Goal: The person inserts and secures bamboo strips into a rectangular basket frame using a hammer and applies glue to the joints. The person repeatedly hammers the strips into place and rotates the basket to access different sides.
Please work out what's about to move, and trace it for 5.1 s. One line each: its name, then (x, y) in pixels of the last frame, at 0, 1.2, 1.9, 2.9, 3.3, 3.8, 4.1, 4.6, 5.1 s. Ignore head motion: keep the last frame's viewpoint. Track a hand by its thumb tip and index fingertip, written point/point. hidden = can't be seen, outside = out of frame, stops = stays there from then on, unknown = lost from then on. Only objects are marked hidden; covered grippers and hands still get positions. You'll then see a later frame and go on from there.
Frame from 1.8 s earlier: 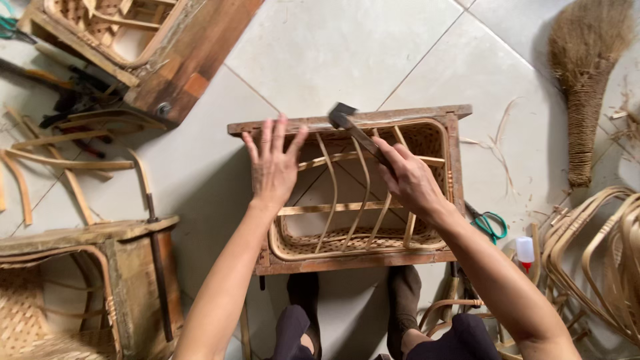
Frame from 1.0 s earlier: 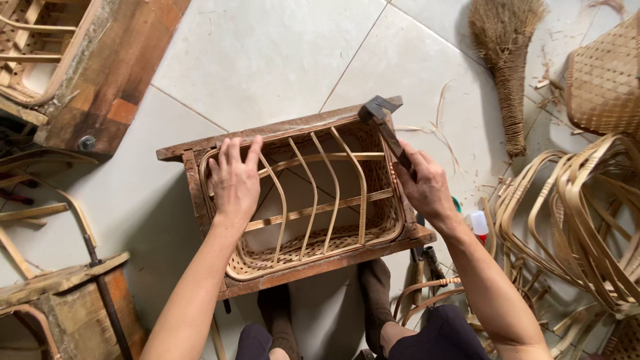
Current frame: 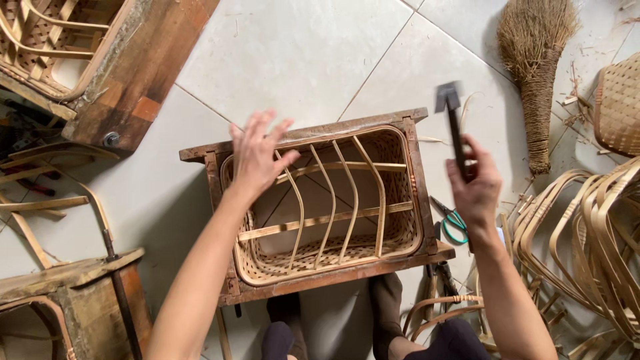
woven bamboo basket in wooden frame: (322, 205) (334, 245) (334, 244) (344, 246) (341, 233) (336, 221) (334, 221) (327, 220) (321, 220)
wooden-handled hammer: (455, 130) (441, 146) (438, 140) stops
left hand: (293, 154)/(288, 122) (308, 210)/(305, 177) (309, 208)/(306, 178) (228, 183)/(235, 178) (247, 186)/(244, 164) (254, 172)/(249, 153) (323, 304)/(312, 279) (312, 311)/(312, 287) (335, 293)/(367, 283)
right hand: (447, 163)/(463, 138) (445, 175)/(450, 172) (473, 159)/(463, 141) (475, 143)/(447, 161) (461, 127)/(427, 139) (452, 116)/(423, 132) (453, 152)/(445, 139) (455, 241)/(441, 234) (461, 248)/(444, 242)

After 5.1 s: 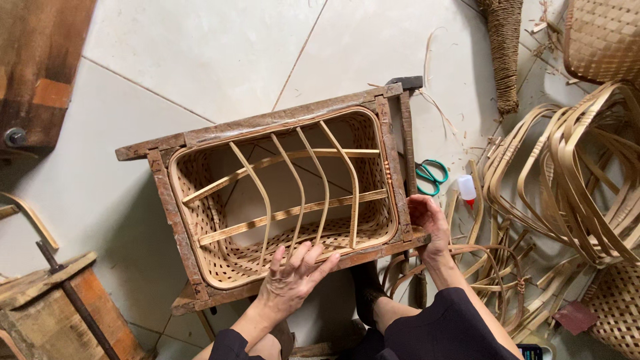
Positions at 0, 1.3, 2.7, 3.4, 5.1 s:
woven bamboo basket in wooden frame: (282, 195) (273, 186) (290, 240) (284, 202) (266, 170)
left hand: (305, 268)/(335, 255) (316, 262)/(322, 245) (140, 331)/(145, 318) (162, 207)/(165, 202) (244, 261)/(255, 247)
right hand: (431, 203)/(414, 199) (438, 189)/(435, 182) (449, 235)/(453, 209) (387, 165)/(387, 136) (385, 189)/(379, 186)

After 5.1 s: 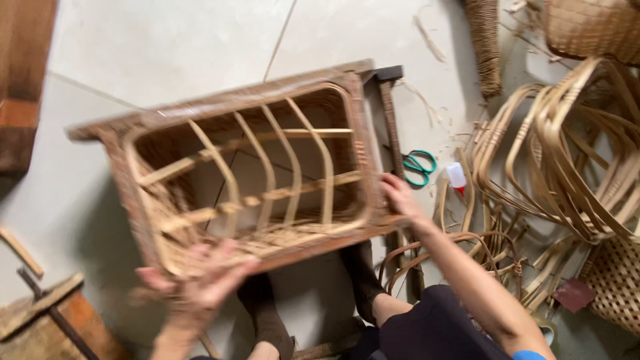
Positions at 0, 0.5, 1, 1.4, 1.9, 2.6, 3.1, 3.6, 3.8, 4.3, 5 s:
woven bamboo basket in wooden frame: (250, 175) (228, 121) (261, 151) (243, 149) (204, 133) (194, 132) (237, 170) (214, 143) (231, 207) (245, 188) (243, 196)
straight bamboo stick: (208, 345) (208, 345) (208, 345) (208, 345) (208, 345) (208, 345) (208, 345) (208, 345) (208, 345) (208, 345) (193, 320)
left hand: (235, 269)/(244, 255) (239, 200)/(219, 170) (270, 187)/(249, 155) (272, 178)/(254, 151) (239, 201)/(231, 176) (74, 122)/(45, 114) (116, 170)/(121, 164) (79, 214)/(90, 208) (86, 236)/(91, 224) (154, 234)/(143, 216) (209, 323)/(194, 318)
right hand: (374, 184)/(368, 181) (343, 231)/(336, 221) (430, 257)/(428, 252) (397, 284)/(394, 278) (386, 215)/(380, 208) (311, 173)/(305, 171) (350, 151)/(345, 131) (382, 146)/(383, 125) (392, 149)/(397, 118) (361, 161)/(356, 142) (382, 125)/(394, 109)

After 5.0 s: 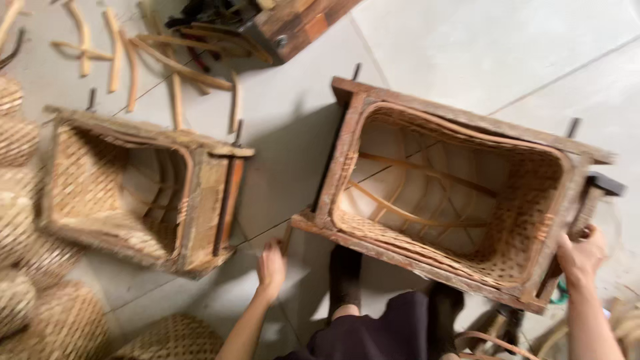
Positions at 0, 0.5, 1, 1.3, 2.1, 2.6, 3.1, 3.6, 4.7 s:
woven bamboo basket in wooden frame: (445, 190) (445, 190) (445, 190) (445, 190) (445, 190) (445, 190) (445, 190) (434, 189) (435, 180)
wooden-handled hammer: (585, 215) outside (570, 260) (559, 235) (567, 234) outside (591, 241) (589, 248) (589, 248)
straight bamboo stick: (286, 240) (255, 214) (508, 169) (513, 173) (530, 181) (586, 154) (265, 243) (279, 243) (279, 243)
left hand: (286, 251)/(281, 239) (250, 211)/(245, 200) (485, 163)/(496, 158) (487, 164)/(495, 159) (509, 170)/(519, 169) (468, 145)/(469, 136) (264, 224)/(257, 220) (316, 170)/(317, 153) (319, 161)/(320, 145)
right hand: (561, 222)/(586, 218) outside (559, 253)/(545, 249) (534, 245)/(544, 236) (549, 249)/(563, 240) (621, 249)/(629, 242) (577, 236)/(601, 236) (524, 219)/(522, 210) (530, 220)/(546, 203)

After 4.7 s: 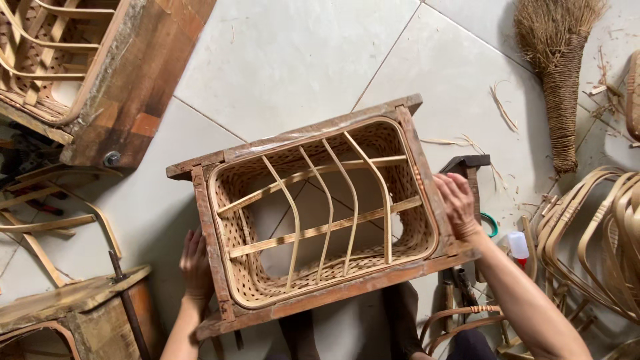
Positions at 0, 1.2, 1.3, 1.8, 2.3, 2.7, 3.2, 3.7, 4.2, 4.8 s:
woven bamboo basket in wooden frame: (320, 212) (310, 217) (314, 214) (317, 216) (308, 216) (311, 216) (318, 220) (323, 210) (334, 210) (321, 226)
wooden-handled hammer: (472, 185) (472, 185) (472, 185) (480, 182) (455, 278) (445, 293) (410, 303) (368, 325) (341, 319) (479, 206)
left hand: (219, 243)/(212, 227) (362, 289)/(374, 267) (354, 284)/(359, 258) (334, 286)/(325, 263) (356, 269)/(342, 243) (358, 271)/(344, 252) (333, 282)/(332, 262) (253, 290)/(221, 266) (253, 285)/(230, 260) outside
right hand: (422, 194)/(424, 175) (460, 242)/(464, 232) (478, 242)/(481, 233) (471, 186)/(487, 171) (457, 292)/(459, 270) (442, 303)/(448, 279) (417, 308)/(414, 284) (383, 326)/(367, 296) (365, 318)/(345, 289) (459, 213)/(485, 179)

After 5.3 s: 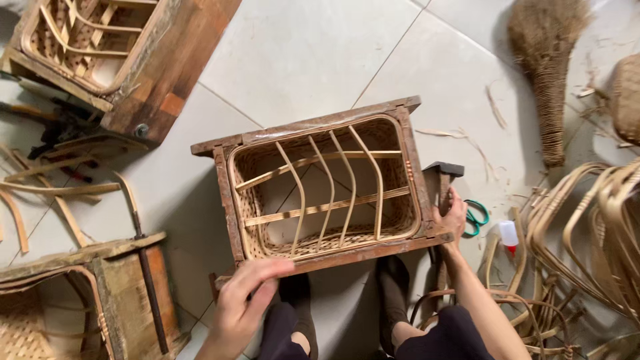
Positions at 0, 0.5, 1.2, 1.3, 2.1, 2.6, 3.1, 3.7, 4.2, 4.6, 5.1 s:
woven bamboo basket in wooden frame: (322, 190) (326, 192) (332, 198) (332, 198) (298, 202) (295, 201) (333, 205) (338, 206) stops
wooden-handled hammer: (443, 195) (435, 168) stops
white glue bottle with red cap: (509, 235) (509, 235) (509, 235) (509, 235) (509, 235) (503, 227) (367, 225) (332, 231) stops
left hand: (290, 298)/(286, 268) (316, 283)/(310, 258) (319, 283)/(310, 261) (319, 283)/(312, 262) (302, 298)/(297, 273) (243, 253)/(233, 244) (260, 246)/(250, 232) (262, 249)/(253, 232) stops
right hand: (432, 200)/(452, 177) (451, 231)/(463, 214) (496, 224)/(499, 217) (496, 222)/(499, 214) (520, 220)/(489, 206) (515, 224)/(496, 207) (383, 227)/(370, 207) (358, 234)/(329, 218) stops

